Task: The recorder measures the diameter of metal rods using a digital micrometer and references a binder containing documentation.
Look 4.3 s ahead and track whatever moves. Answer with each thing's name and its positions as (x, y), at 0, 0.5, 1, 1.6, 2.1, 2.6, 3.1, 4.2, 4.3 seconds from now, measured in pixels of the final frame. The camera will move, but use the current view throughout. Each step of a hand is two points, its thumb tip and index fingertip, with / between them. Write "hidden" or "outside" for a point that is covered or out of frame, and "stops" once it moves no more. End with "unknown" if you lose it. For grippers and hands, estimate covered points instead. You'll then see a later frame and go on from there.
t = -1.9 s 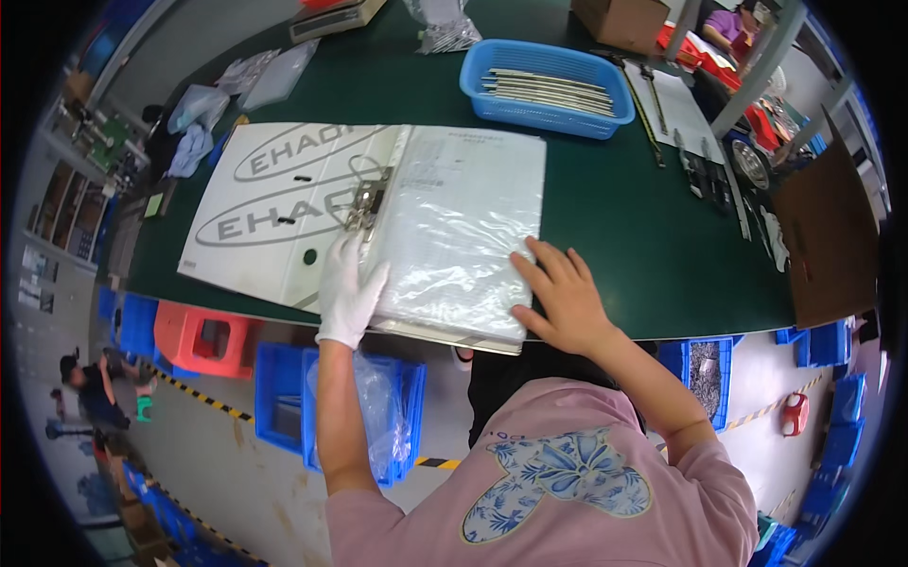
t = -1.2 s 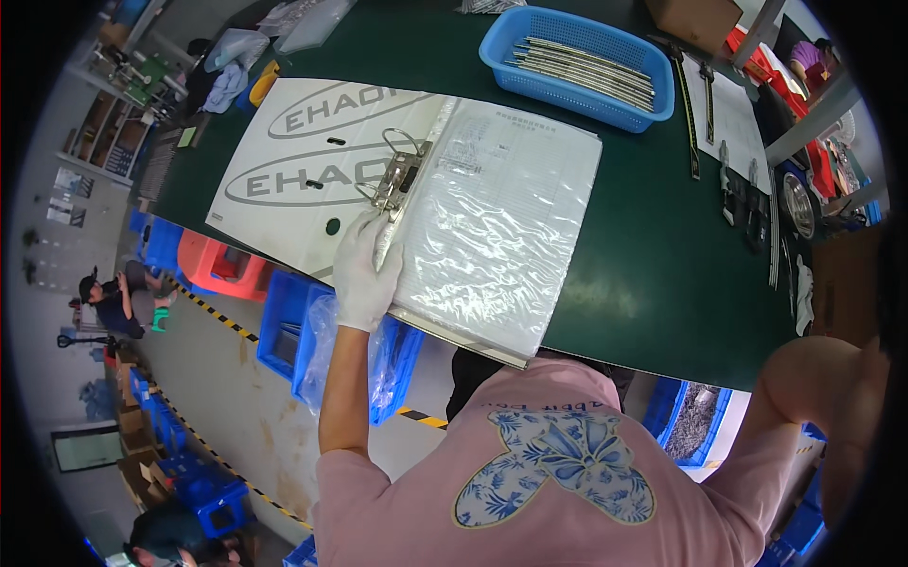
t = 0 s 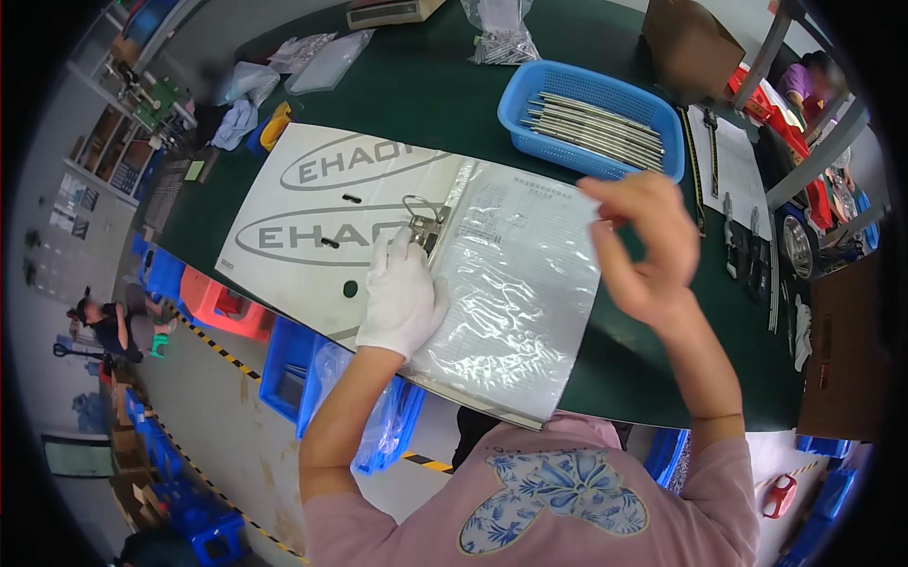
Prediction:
stack of pages in plastic sleeves: (508, 283) (508, 283) (508, 283) (508, 283) (508, 283) (508, 283) (508, 283) (516, 251) (511, 247)
left hand: (437, 281)/(420, 260) (432, 247)/(408, 245) (378, 219)/(378, 233) (414, 261)/(408, 249) (413, 266)/(398, 247) (414, 265)/(400, 246) (413, 259)/(403, 235) (536, 277)/(521, 256) (534, 277)/(519, 260)
right hand: (608, 228)/(594, 196) (528, 331)/(515, 323) (531, 333)/(516, 323) (607, 298)/(612, 270) (606, 290)/(611, 265) (605, 299)/(618, 272) (587, 343)/(602, 316) (537, 362)/(556, 320) (520, 365)/(538, 319)

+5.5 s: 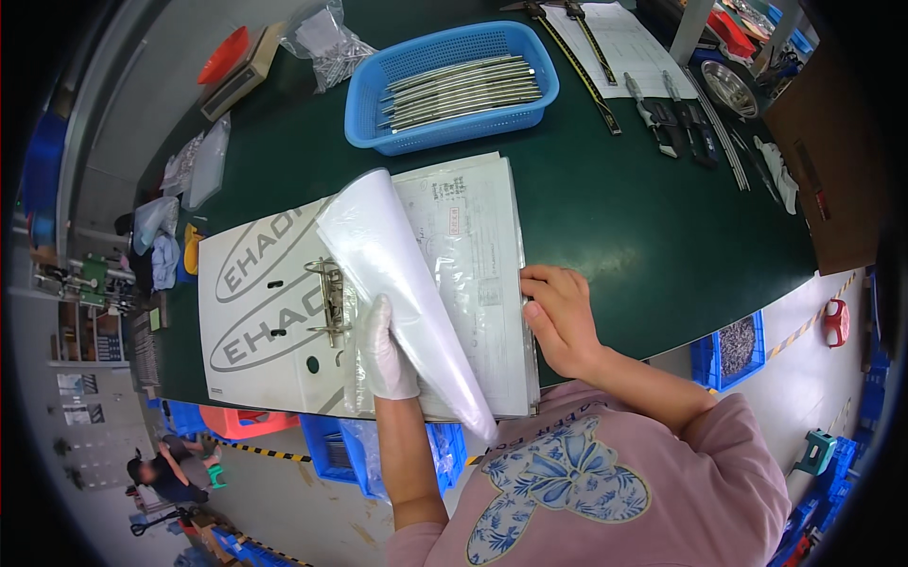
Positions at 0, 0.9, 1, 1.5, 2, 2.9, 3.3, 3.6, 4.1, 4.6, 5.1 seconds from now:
stack of pages in plastic sleeves: (404, 291) (404, 287) (405, 287) (411, 293) (415, 289) (420, 288) (415, 288) (414, 290) (414, 291) (408, 286) (429, 292)
left hand: (378, 298)/(394, 277) (390, 303)/(397, 276) (392, 302)/(401, 277) (383, 292)/(400, 272) (418, 302)/(380, 264) (418, 309)/(399, 266) (418, 298)/(406, 283) unknown
right hand: (528, 311)/(522, 289) (527, 326)/(515, 277) (526, 327)/(515, 276) (521, 322)/(524, 261) (480, 354)/(467, 274) (504, 292)/(517, 233) (478, 376)/(452, 306) (497, 301)/(501, 258) (496, 302)/(497, 260) (451, 374)/(431, 278) (419, 256)/(392, 282)

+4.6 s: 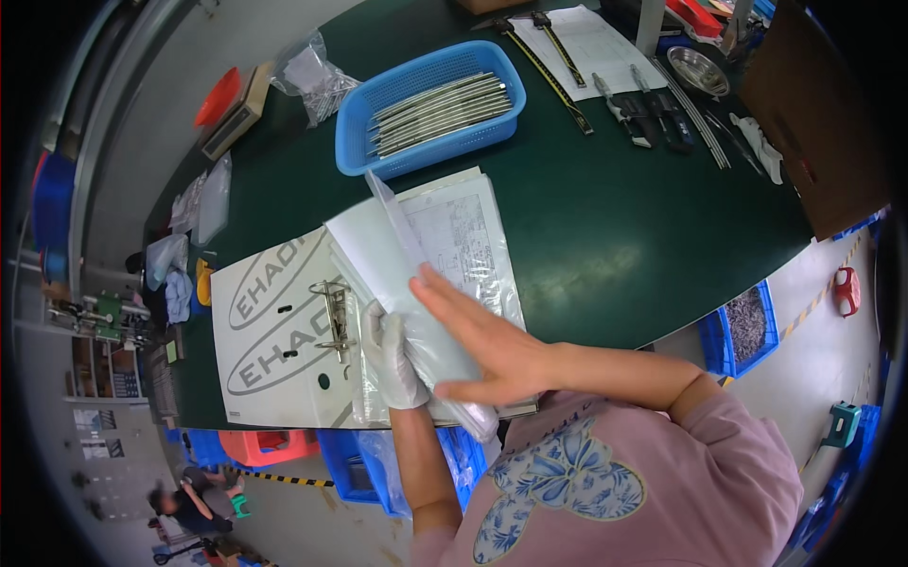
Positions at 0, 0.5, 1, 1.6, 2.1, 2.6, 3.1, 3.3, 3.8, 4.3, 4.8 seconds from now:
white lever-arch binder: (357, 315) (357, 315) (357, 315) (371, 313) (313, 318) (306, 307) (309, 286) (306, 285) (304, 288) (297, 290) (300, 294)
stack of pages in plastic sleeves: (404, 298) (425, 300) (393, 291) (258, 257) stops
blue plastic basket of metal rods: (430, 109) (430, 109) (430, 109) (430, 109) (430, 109) (436, 114) (432, 116) (445, 142) stops
left hand: (402, 318)/(389, 299) (437, 355)/(391, 280) (316, 337)/(337, 305) (303, 414)/(311, 422) (236, 388)/(232, 384) (230, 332)/(224, 334) (375, 422)/(314, 420) (382, 418)/(319, 425) (382, 405)/(321, 420) (343, 426)/(329, 425) (337, 416)/(323, 410)
right hand: (448, 375)/(420, 285) (412, 269)/(392, 297) (314, 278)/(301, 313) (471, 207)/(464, 169) (457, 290)/(468, 231) (442, 188)/(445, 154) (478, 148)/(488, 129) (501, 176)/(506, 152) (460, 305)/(437, 248) (463, 295)/(439, 257) (455, 344)/(429, 321)

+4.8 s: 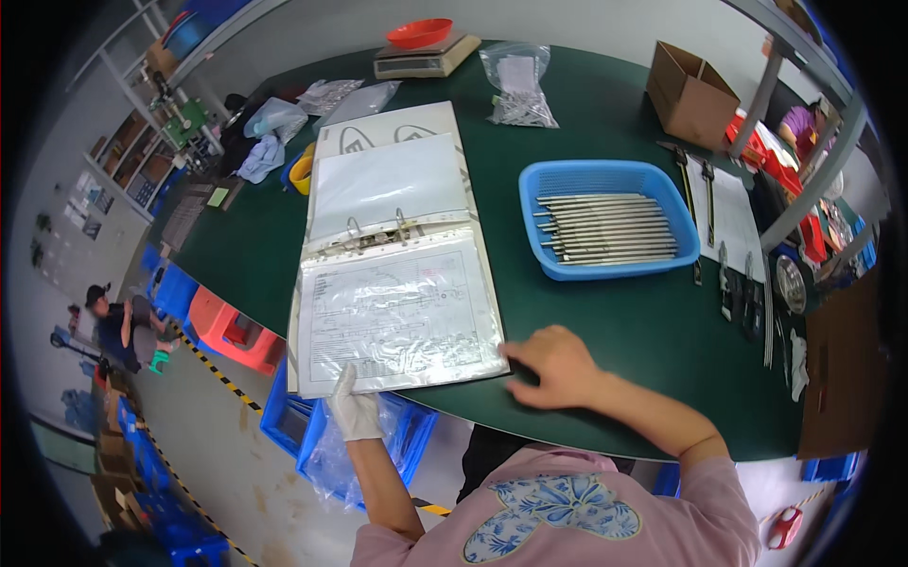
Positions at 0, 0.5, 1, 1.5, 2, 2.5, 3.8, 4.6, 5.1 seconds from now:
white lever-arch binder: (390, 241) (400, 255) (391, 256) (394, 228) (393, 267) (416, 210) (428, 213) stops
stack of pages in plastic sleeves: (389, 187) (398, 197) (381, 188) (399, 184) (391, 189) (416, 153) (430, 156) stops
left hand: (350, 364)/(336, 349) (372, 393)/(361, 378) (289, 215)/(290, 218) (306, 193)/(318, 193) (262, 277)/(263, 271) (338, 352)/(299, 318) (545, 277)/(539, 236) (585, 273)/(563, 253) (596, 275)/(575, 272)
right hand: (515, 375)/(508, 344) (462, 153)/(469, 158) (469, 167)/(464, 158) (461, 171)/(461, 156) (461, 154)/(467, 145) (471, 128)/(490, 121) (772, 387)/(778, 383) (745, 343)/(761, 344) (740, 309)/(746, 298)

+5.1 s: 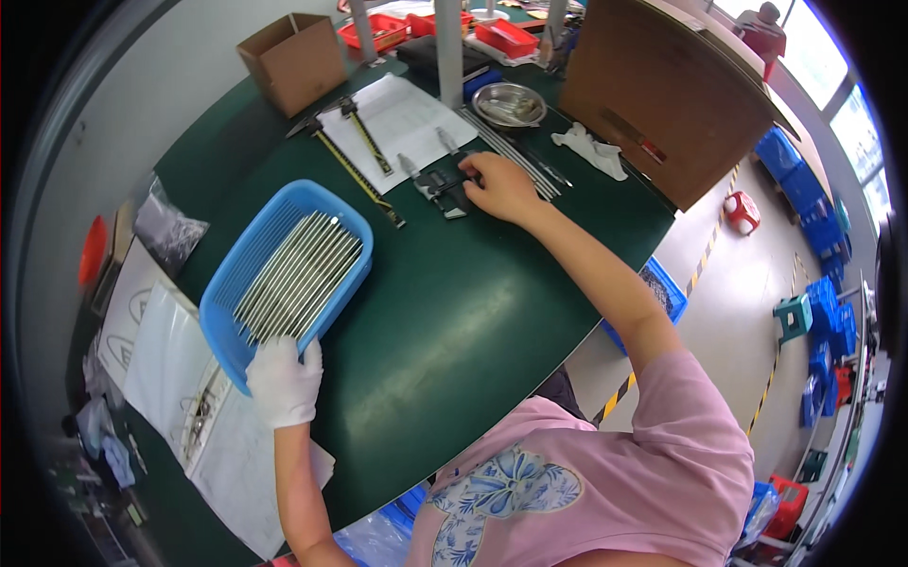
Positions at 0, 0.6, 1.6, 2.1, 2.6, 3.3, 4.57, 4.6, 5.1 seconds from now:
blue plastic basket of metal rods: (287, 283) (273, 294) (313, 332) stops
grey digital micrometer: (437, 189) (442, 177) (472, 162) (400, 203) (284, 274) (288, 278) (294, 283) stops
steel rod: hidden hidden hidden (260, 277) (240, 359) (266, 356) (274, 354) stops
left hand: (307, 339)/(293, 357) (326, 330)/(315, 337) (300, 297)/(299, 293) (276, 294)/(280, 296) (225, 347)/(248, 342) (253, 354)/(273, 347) (266, 352)/(281, 345) stops
right hand: (470, 187)/(467, 169) (448, 168)/(453, 148) (511, 120)/(468, 112) (442, 146)/(392, 164) (290, 188)/(278, 266) (287, 197)/(274, 291) (291, 210)/(277, 302) stops

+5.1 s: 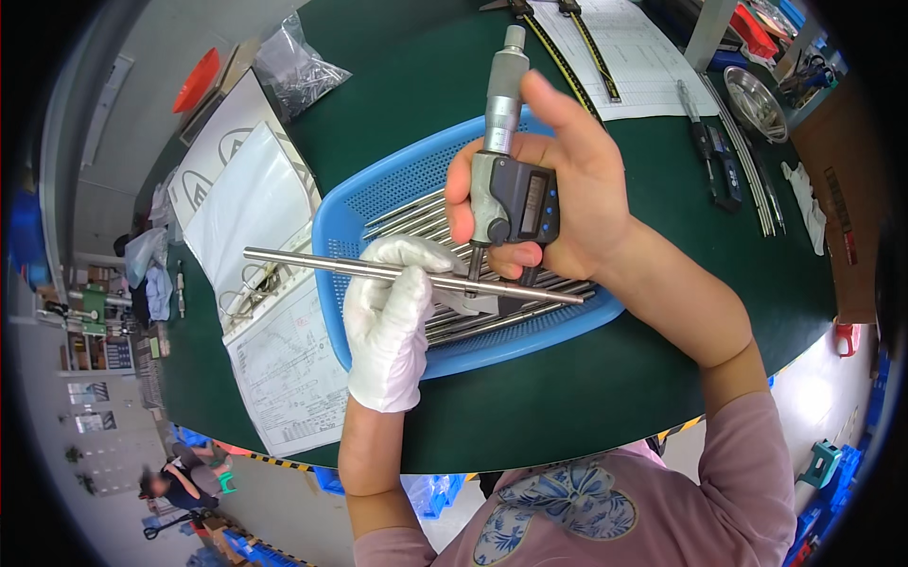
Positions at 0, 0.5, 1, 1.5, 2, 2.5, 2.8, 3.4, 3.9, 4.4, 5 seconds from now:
grey digital micrometer: (509, 187) (507, 188) (503, 190) (502, 189) (504, 188) (503, 189) (504, 184) (498, 190) (506, 188) (505, 189) (521, 170)
steel rod: (414, 276) (415, 276) (422, 269) (410, 269) (415, 268) (406, 267) (409, 264) (404, 267) (400, 266) (392, 263) (413, 248)
left hand: (416, 270)/(430, 259) (419, 273)/(432, 261) (442, 272)/(426, 255) (434, 272)/(419, 258) (447, 271)/(428, 253) (437, 269)/(422, 256) (438, 266)/(426, 251) (427, 264)/(419, 254) (417, 258)/(413, 250) (394, 256)/(400, 247) (390, 250)/(395, 225)
right hand: (537, 80)/(457, 197) (534, 79)/(456, 196) (525, 76)/(448, 199) (522, 93)/(454, 196) (521, 81)/(450, 195) (522, 94)/(454, 196) (515, 79)/(449, 192) stops

